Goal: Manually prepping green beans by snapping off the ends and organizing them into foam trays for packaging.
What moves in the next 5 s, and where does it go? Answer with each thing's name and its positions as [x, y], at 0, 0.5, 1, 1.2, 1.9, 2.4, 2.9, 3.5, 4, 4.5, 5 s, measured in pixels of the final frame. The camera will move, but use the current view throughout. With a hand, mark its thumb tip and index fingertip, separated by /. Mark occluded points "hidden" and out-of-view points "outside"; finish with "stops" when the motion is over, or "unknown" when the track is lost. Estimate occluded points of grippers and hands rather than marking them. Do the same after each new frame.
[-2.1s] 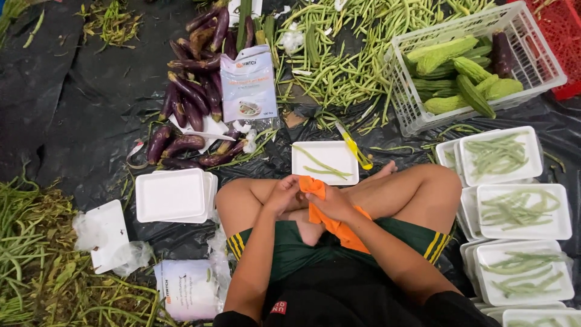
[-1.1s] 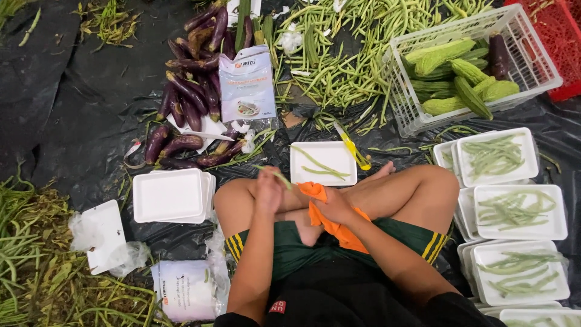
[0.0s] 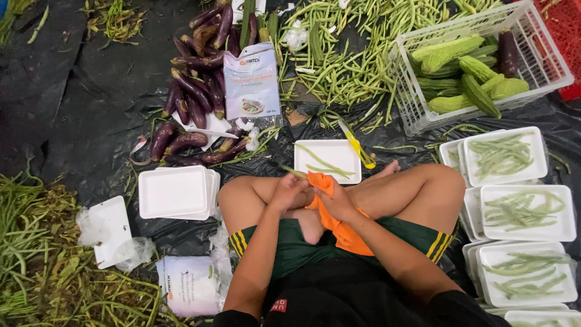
orange cloth: [332, 213] [334, 210] [337, 208] [324, 212] [339, 206] [398, 176] [318, 193] [321, 191] [331, 195] [312, 195] [313, 196]
green bean: [294, 172] [278, 165] [291, 162] [293, 158] [312, 179] [326, 195] hidden hidden [288, 182] [289, 180] [291, 177]
left hand: [307, 181]/[307, 177] [280, 166]/[284, 164] [293, 172]/[297, 167] [290, 170]/[295, 167] [335, 194]/[334, 195] [321, 195]/[324, 190] [312, 195]/[315, 188] [304, 183]/[306, 178] [274, 167]/[282, 170] [301, 186]/[298, 178] [296, 178]/[298, 179]
right hand: [312, 188]/[317, 182] [317, 181]/[322, 178] [326, 181]/[331, 175] [318, 212]/[319, 192] [341, 176]/[343, 172] [412, 142]/[405, 154] [316, 205]/[318, 180] [331, 199]/[324, 185] [336, 201]/[332, 187] [303, 192]/[311, 177] [314, 199]/[316, 186]

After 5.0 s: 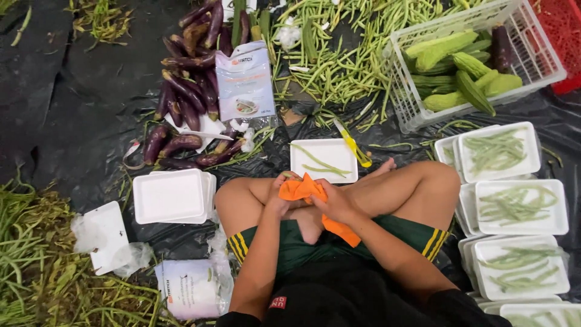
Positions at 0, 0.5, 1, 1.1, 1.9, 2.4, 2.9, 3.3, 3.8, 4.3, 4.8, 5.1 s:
orange cloth: [310, 193] [313, 193] [330, 192] [324, 201] [331, 193] [321, 204] [331, 195] [328, 206] [329, 208] [328, 208] [328, 211] [331, 217]
green bean: [288, 174] [284, 171] [296, 181] [300, 183] [320, 198] hidden hidden hidden hidden hidden hidden hidden
left hand: [293, 176]/[294, 177] [295, 175]/[297, 174] [300, 179]/[307, 184] [315, 190]/[316, 198] [322, 199]/[315, 210] [314, 193]/[313, 204] [316, 184]/[318, 197] [311, 182]/[309, 181] [314, 186]/[312, 176] [313, 183]/[309, 174] [312, 183]/[308, 175] [308, 179]/[304, 176]
right hand: [311, 197]/[313, 184] [316, 194]/[317, 186] [345, 164]/[335, 169] [327, 183]/[323, 177] [336, 169]/[335, 167] [316, 190]/[315, 181] [335, 169]/[333, 168] [323, 179]/[318, 186] [320, 179]/[320, 197] [319, 191]/[318, 191] [318, 197]/[313, 194] [326, 205]/[321, 199]

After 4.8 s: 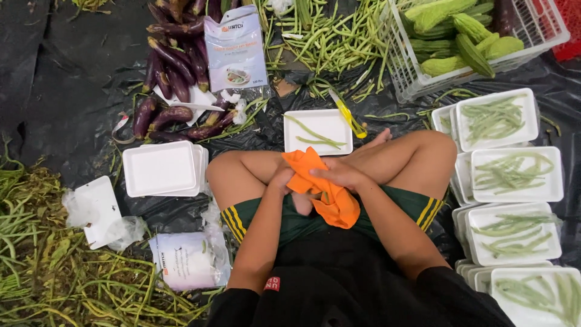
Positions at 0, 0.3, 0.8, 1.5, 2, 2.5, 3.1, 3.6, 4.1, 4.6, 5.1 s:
orange cloth: [322, 186] [326, 192] [327, 191] [328, 192] [323, 192] [324, 191] [335, 182] [336, 173] [347, 150] [327, 177] [332, 182]
left hand: [307, 160]/[303, 152] [302, 155]/[299, 153] [303, 163]/[301, 160] [295, 148]/[298, 152] [301, 146]/[308, 150] [305, 149]/[311, 154] [283, 143]/[293, 150] [292, 142]/[300, 154] [307, 146]/[308, 154] [296, 144]/[303, 154] [285, 141]/[297, 153]
right hand: [312, 172]/[307, 170] [320, 180]/[316, 175] [323, 178]/[318, 177] [320, 181]/[321, 186] [315, 182]/[313, 182] [317, 179]/[313, 177] [334, 165]/[329, 160] [341, 154]/[335, 150] [354, 141]/[363, 122] [325, 187]/[326, 164] [341, 192]/[330, 184]

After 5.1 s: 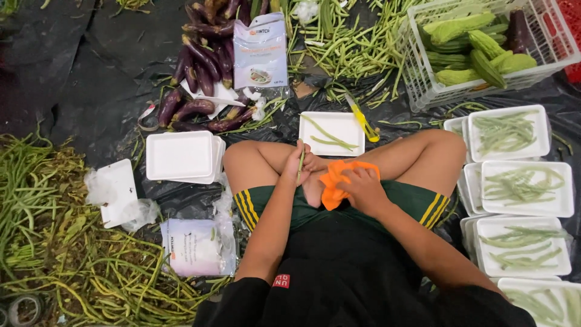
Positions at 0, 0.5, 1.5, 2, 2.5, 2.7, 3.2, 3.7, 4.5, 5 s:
orange cloth: [340, 182] [328, 147] [343, 197] [338, 148] [322, 173] [321, 182] [322, 182] [332, 167] [313, 179] [334, 209]
green bean: [301, 163] [307, 165] [317, 167] [331, 167] [318, 159] [315, 162] [304, 169] [308, 166] [313, 157] [316, 168]
left hand: [297, 139]/[308, 151] [323, 152]/[324, 156] [310, 144]/[321, 145] [321, 156]/[323, 150] [314, 148]/[319, 146] [312, 143]/[320, 141] [303, 138]/[308, 150] [302, 139]/[315, 144] [308, 142]/[324, 146] [303, 142]/[321, 144]
right hand: [348, 192]/[338, 182] [339, 160]/[334, 142] [346, 198]/[344, 184] [347, 160]/[344, 146] [330, 185]/[331, 171] [330, 192]/[330, 179] [330, 194]/[326, 184] [336, 171]/[336, 163] [319, 188]/[317, 173] [330, 211]/[330, 199]

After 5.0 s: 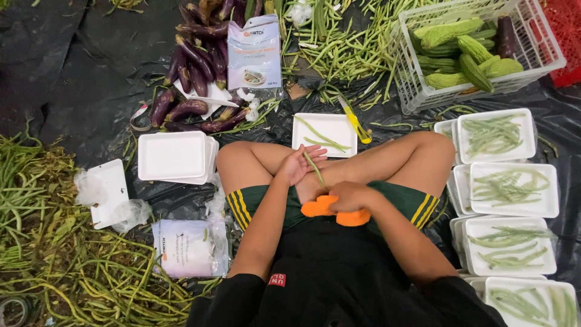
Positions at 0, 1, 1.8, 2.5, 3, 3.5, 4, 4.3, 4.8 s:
orange cloth: [332, 209] [309, 152] [309, 148] [311, 153] [320, 167] [370, 151] [314, 170] [315, 185] [315, 186]
left hand: [302, 143]/[319, 145] [312, 149]/[315, 145] [313, 150]/[313, 146] [316, 154]/[313, 143] [316, 154]/[316, 153] [306, 147]/[313, 146] [312, 159]/[314, 149] [315, 153]/[319, 150] [316, 153]/[321, 151]
right hand: [328, 211]/[328, 199] [315, 168]/[319, 146] [311, 165]/[320, 148] [318, 167]/[325, 156] [333, 180]/[336, 162] [365, 164]/[373, 144] [326, 183]/[318, 164] [329, 195]/[323, 178] [324, 192]/[324, 172]

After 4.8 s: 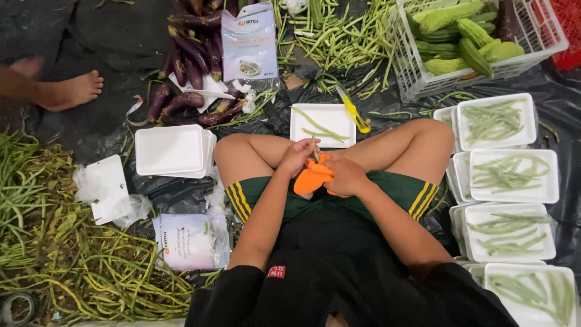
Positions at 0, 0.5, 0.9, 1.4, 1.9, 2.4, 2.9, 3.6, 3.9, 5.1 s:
orange cloth: [313, 176] [339, 192] [309, 158] [305, 186] [319, 149] [304, 183] [332, 168] [308, 182] [321, 187] [311, 157]
green bean: [315, 153] [308, 161] [309, 158] [310, 154] [309, 165] [311, 154] [312, 143] [309, 148] [304, 151] hidden
left hand: [314, 143]/[319, 141] [307, 138]/[314, 136] [315, 146]/[320, 140] [312, 138]/[318, 136] [313, 139]/[316, 138] [313, 139]/[317, 142] [310, 137]/[316, 136] [305, 136]/[312, 136] [300, 131]/[309, 131] [306, 139]/[305, 137]
right hand: [323, 182]/[322, 162] [339, 199]/[338, 186] [319, 172]/[322, 151] [316, 196]/[314, 183] [324, 163]/[326, 149] [313, 197]/[311, 184] [333, 177]/[333, 166] [319, 191]/[321, 173] [324, 194]/[322, 183] [324, 167]/[322, 142]

